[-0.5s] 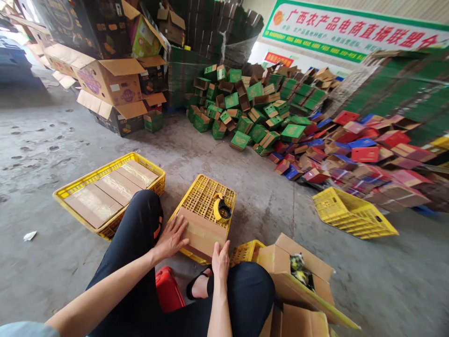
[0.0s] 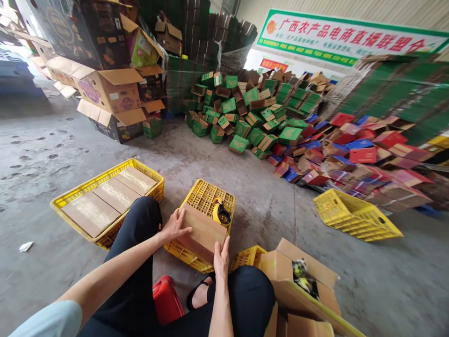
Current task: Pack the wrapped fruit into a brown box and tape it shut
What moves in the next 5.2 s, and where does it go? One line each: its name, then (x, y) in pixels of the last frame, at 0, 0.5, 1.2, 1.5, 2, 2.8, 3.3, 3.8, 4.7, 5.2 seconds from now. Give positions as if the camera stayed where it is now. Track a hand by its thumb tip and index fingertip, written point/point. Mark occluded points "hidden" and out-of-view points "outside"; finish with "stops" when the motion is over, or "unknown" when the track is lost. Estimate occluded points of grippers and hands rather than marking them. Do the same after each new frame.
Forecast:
small brown cardboard box: (202, 234) (201, 233) (199, 231) (198, 231) (197, 232) (197, 233) (199, 230) (201, 227) (200, 228) (204, 223)
left hand: (191, 230)/(184, 209) (190, 240)/(182, 212) (191, 239)/(197, 225) (192, 242)/(200, 232) (191, 244)/(198, 236) (188, 239)/(191, 223) (192, 227)/(195, 221) (194, 228)/(196, 216) (197, 237)/(198, 222) (189, 227)/(187, 212)
right hand: (217, 241)/(226, 237) (214, 238)/(224, 234) (203, 245)/(212, 232) (202, 247)/(204, 232) (199, 246)/(197, 232) (189, 245)/(198, 228) (196, 236)/(198, 223) (198, 229)/(203, 220) (200, 235)/(209, 226) (208, 232)/(214, 224)

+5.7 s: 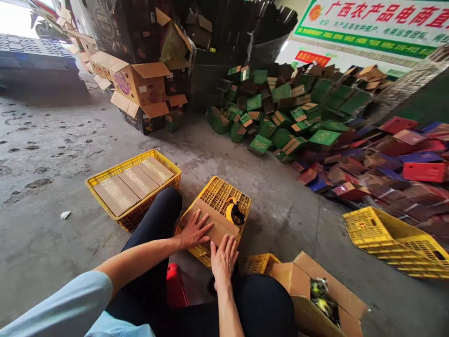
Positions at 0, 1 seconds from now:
left hand: (209, 240)/(212, 224) (198, 219)/(203, 212)
right hand: (214, 241)/(227, 235) (202, 227)/(205, 216)

